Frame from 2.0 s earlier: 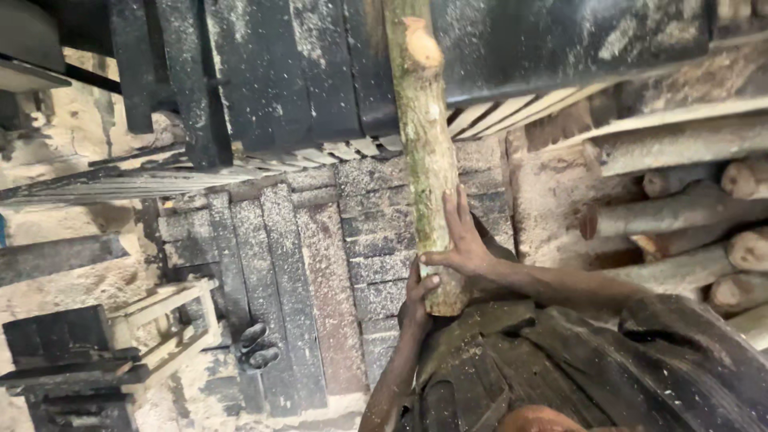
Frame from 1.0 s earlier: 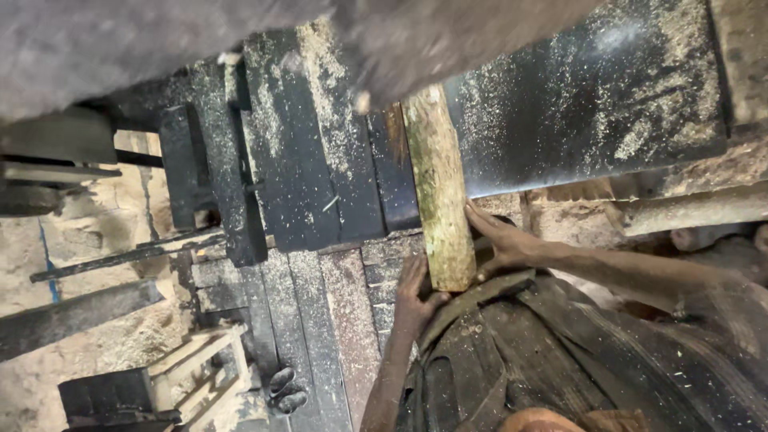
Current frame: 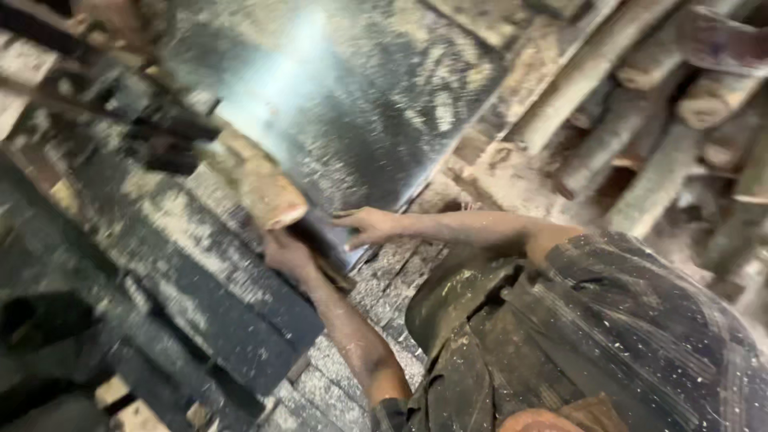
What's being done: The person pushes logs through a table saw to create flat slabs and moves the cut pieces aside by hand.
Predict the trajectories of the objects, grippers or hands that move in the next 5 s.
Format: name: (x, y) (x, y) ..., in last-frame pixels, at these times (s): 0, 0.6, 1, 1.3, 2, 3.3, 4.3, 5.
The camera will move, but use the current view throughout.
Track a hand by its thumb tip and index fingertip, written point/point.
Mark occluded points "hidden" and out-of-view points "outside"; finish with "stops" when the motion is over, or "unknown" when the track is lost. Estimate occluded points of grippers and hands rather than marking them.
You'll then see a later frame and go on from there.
pale thin log: (250, 174) (117, 60) (117, 60) (117, 60) hidden hidden hidden hidden
thick green mossy log: hidden outside outside (375, 51) (380, 160) (399, 299) (352, 279) (311, 255)
left hand: (275, 227)/(266, 221) (429, 156)/(393, 141) (416, 115)/(376, 105) (398, 88)/(359, 70) (452, 246)/(437, 240) (486, 386)/(462, 358) (427, 351)/(413, 324) (362, 312)/(356, 290)
right hand: (347, 245)/(333, 220) outside (503, 41)/outside (544, 7)/outside (477, 250)/(465, 185) (513, 381)/(476, 308) (458, 345)/(423, 277) (395, 300)/(367, 238)

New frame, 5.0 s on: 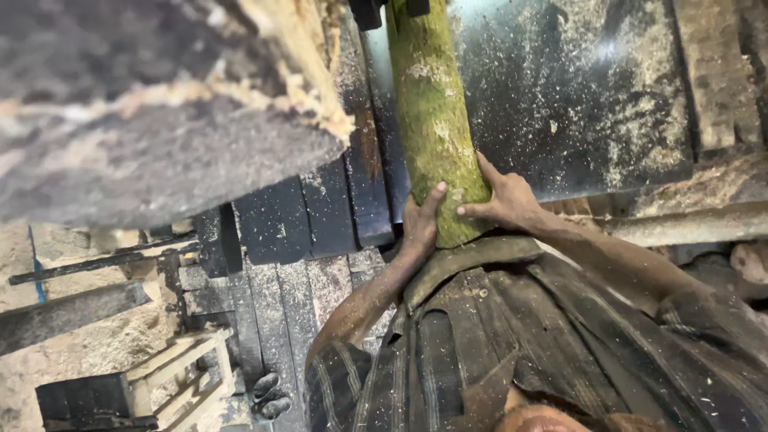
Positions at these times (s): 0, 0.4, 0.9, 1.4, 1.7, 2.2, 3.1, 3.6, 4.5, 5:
thick green mossy log: (434, 114) (427, 90) (432, 59) (421, 35) (424, 11) (512, 88) (475, 253) (448, 240) (443, 213) (441, 211)
left hand: (441, 191)/(435, 179) (433, 147)/(430, 156) (404, 142)/(392, 134) (332, 168)/(307, 165) (324, 171)/(300, 167) (389, 172)/(361, 158) (479, 365)/(447, 329) (460, 356)/(429, 320) (440, 273)/(410, 248) (426, 218)/(411, 196)
right hand: (460, 214)/(481, 149) (451, 172)/(473, 114) (452, 91)/(465, 52) outside/(450, 29) outside (555, 89)/(554, 68) (505, 402)/(512, 321) (486, 376)/(492, 304) (476, 287)/(478, 231) (462, 222)/(463, 173)

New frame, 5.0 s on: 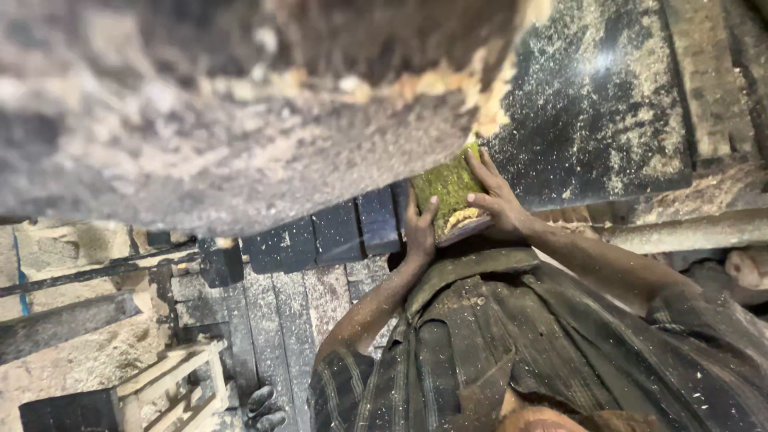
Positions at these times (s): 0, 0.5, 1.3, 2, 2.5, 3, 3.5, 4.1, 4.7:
thick green mossy log: (448, 190) (451, 148) (433, 11) (529, 97) (456, 244) (441, 226) (426, 197) (427, 170) (408, 119)
left hand: (434, 196)/(416, 175) (410, 146)/(414, 141) (341, 171)/(323, 155) (379, 206)/(362, 191) (441, 336)/(461, 328) (422, 314)/(449, 306) (389, 283)/(412, 271) (397, 268)/(399, 240) (379, 190)/(373, 162)
right hand: (470, 201)/(472, 152) (464, 106)/(456, 107) outside (503, 108)/(539, 34) (447, 317)/(479, 255) (435, 288)/(465, 225) (421, 248)/(450, 184) (468, 219)/(467, 202) (466, 142)/(473, 125)

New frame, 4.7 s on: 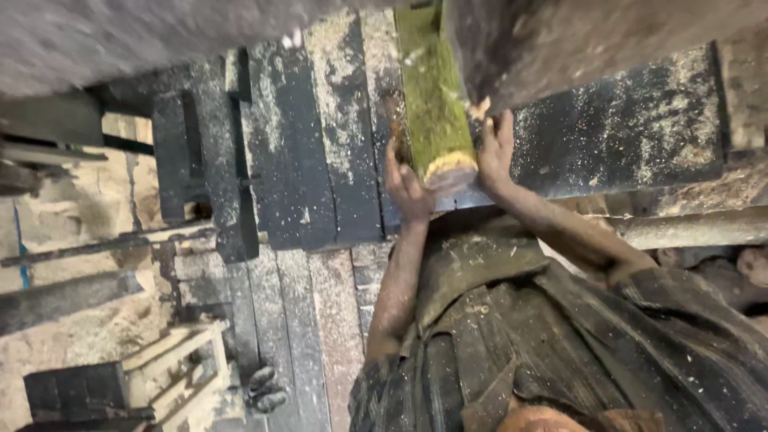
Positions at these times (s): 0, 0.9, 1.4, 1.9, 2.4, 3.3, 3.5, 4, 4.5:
thick green mossy log: (432, 94) outside hidden hidden hidden hidden hidden hidden hidden
thin wooden stick: hidden hidden hidden hidden (265, 71) (552, 91) (515, 49) (527, 148) (441, 113)
left hand: (399, 168)/(392, 140) (314, 68)/(289, 59) (275, 166)/(235, 144) (275, 150)/(242, 127) (274, 192)/(232, 175) (304, 167)/(262, 142) (303, 165)/(259, 138) (273, 133)/(246, 123) (253, 127)/(243, 127)
right hand: (487, 120)/(494, 104) (442, 95)/(460, 74) unknown

